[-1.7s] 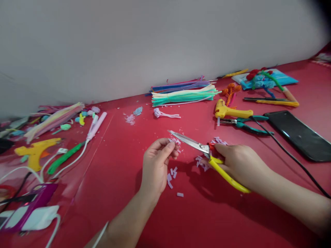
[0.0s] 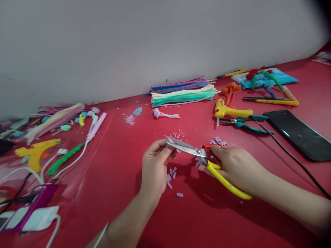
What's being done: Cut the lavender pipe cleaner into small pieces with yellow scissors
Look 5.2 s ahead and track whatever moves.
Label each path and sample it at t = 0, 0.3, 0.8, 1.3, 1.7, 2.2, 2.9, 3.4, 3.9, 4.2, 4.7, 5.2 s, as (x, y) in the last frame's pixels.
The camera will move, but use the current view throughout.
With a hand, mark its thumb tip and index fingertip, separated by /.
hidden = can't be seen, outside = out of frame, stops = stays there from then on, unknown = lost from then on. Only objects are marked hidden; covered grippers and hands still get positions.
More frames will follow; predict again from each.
yellow-handled scissors: (205, 158) (205, 158) (205, 157) (211, 144) (210, 163) (211, 150) (209, 151) (210, 166) (209, 153) (206, 153) (205, 156) (204, 156)
short lavender pipe cleaner piece: (170, 143) (169, 142) (169, 141) (178, 145) (201, 163) hidden hidden hidden hidden hidden hidden hidden
short lavender pipe cleaner piece: (179, 195) (179, 195) (179, 195) (179, 195) (179, 195) (179, 195) (186, 181) (201, 166) (187, 149) (172, 141) (170, 141) (169, 141)
left hand: (172, 146)/(172, 146) (172, 147)/(173, 146) (172, 146)/(171, 144) (178, 149)/(179, 149) (199, 168)/(205, 170) (187, 165)/(188, 170) (184, 178)/(187, 183) (200, 169)/(202, 169) (187, 154)/(187, 154) (172, 145)/(173, 144) stops
right hand: (206, 166)/(218, 163) (206, 166)/(217, 163) (206, 166)/(217, 163) (211, 153)/(222, 152) (210, 165)/(216, 167) (217, 156)/(221, 156) (216, 158)/(220, 157) (211, 172)/(215, 174) (208, 165)/(217, 160) (206, 163)/(217, 158) (206, 165)/(218, 161) (206, 166)/(217, 161)

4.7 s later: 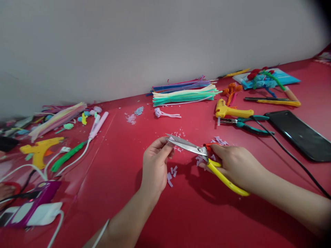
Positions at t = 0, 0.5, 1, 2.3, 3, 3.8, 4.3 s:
short lavender pipe cleaner piece: (171, 140) (170, 139) (173, 140) (183, 146) (171, 141) stops
left hand: (172, 144)/(173, 141) (172, 144)/(173, 142) (173, 144)/(172, 141) (184, 149)/(183, 151) (175, 145)/(176, 146) stops

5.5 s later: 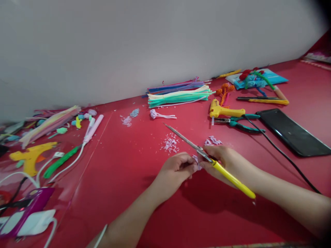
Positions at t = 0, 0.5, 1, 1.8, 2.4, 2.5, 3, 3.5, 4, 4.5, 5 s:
yellow-handled scissors: (210, 160) (207, 161) (200, 154) (200, 154) (203, 150) (205, 145) (215, 157) (210, 160) (200, 154) stops
short lavender pipe cleaner piece: (198, 164) (197, 162) (166, 142) (165, 141) (169, 141) (171, 142) (196, 162) (200, 166) (166, 142) stops
left hand: (197, 166)/(199, 171) (195, 166)/(198, 166) (169, 146)/(170, 145) (169, 146)/(170, 145) (169, 146)/(169, 144) (170, 146)/(171, 144) (195, 162)/(198, 168) (200, 169)/(200, 171) (170, 147)/(168, 146) stops
right hand: (206, 164)/(210, 167) (203, 165)/(210, 166) (201, 162)/(212, 157) (201, 164)/(213, 158) (203, 158)/(216, 155) (204, 155)/(217, 151) (204, 161)/(205, 162) (203, 165)/(211, 167) (201, 163)/(212, 158) stops

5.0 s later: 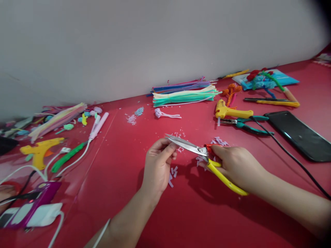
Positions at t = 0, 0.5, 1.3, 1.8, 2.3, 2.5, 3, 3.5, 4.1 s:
yellow-handled scissors: (205, 155) (213, 143) (209, 147) (210, 164) (206, 163) (208, 155) (206, 154) stops
short lavender pipe cleaner piece: (172, 140) (188, 150) hidden hidden hidden hidden hidden hidden hidden
short lavender pipe cleaner piece: hidden hidden hidden (203, 168) (202, 168) (198, 157) (171, 140) stops
left hand: (175, 145)/(174, 144) (188, 153)/(191, 152) (175, 167)/(178, 170) (202, 171)/(205, 172) (200, 170)/(206, 169) (195, 159)/(197, 160) (172, 144)/(173, 141) stops
right hand: (207, 165)/(218, 161) (211, 151)/(226, 152) (210, 153)/(222, 152) (210, 170)/(215, 173) (209, 169)/(214, 170) (208, 164)/(217, 164) (206, 163)/(218, 156) stops

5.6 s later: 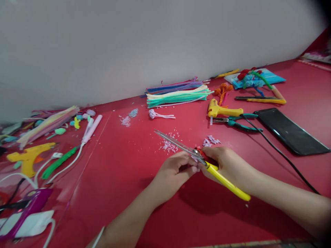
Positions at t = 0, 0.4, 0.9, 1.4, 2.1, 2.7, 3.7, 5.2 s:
yellow-handled scissors: (204, 163) (201, 161) (200, 153) (200, 155) (200, 156) (201, 157) (200, 158) (203, 164)
short lavender pipe cleaner piece: (197, 166) (192, 161) (164, 143) (164, 142) (164, 142) (164, 142) (165, 142) (197, 166)
left hand: (195, 168)/(203, 170) (191, 163)/(196, 160) (169, 147)/(167, 145) (167, 147)/(167, 145) (168, 147)/(167, 145) (168, 147)/(167, 146) (168, 147)/(167, 146) (194, 169)/(202, 166)
right hand: (203, 166)/(208, 168) (200, 167)/(209, 165) (199, 163)/(209, 156) (199, 164)/(211, 160) (200, 164)/(212, 161) (199, 166)/(212, 162) (199, 166)/(212, 163) (203, 169)/(208, 170)

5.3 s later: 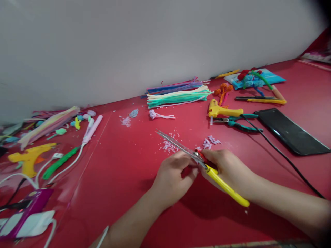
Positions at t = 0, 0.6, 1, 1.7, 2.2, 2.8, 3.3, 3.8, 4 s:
yellow-handled scissors: (203, 165) (199, 153) (198, 154) (200, 156) (200, 155) (208, 154) (207, 160) (199, 154) (199, 154)
short lavender pipe cleaner piece: (197, 167) (168, 142) (165, 144) (164, 142) (164, 141) (191, 158) (197, 164) (167, 144) (164, 143)
left hand: (195, 170)/(202, 167) (169, 146)/(168, 146) (169, 148)/(169, 147) (168, 146)/(167, 146) (168, 146)/(167, 144) (190, 159)/(193, 162) (197, 168)/(201, 168) (171, 148)/(171, 148) (169, 147)/(168, 148)
right hand: (203, 170)/(208, 171) (200, 162)/(210, 157) (201, 162)/(211, 156) (201, 163)/(212, 159) (201, 163)/(212, 159) (202, 157)/(207, 158) (204, 165)/(209, 167) (200, 163)/(210, 157) (200, 163)/(210, 157)

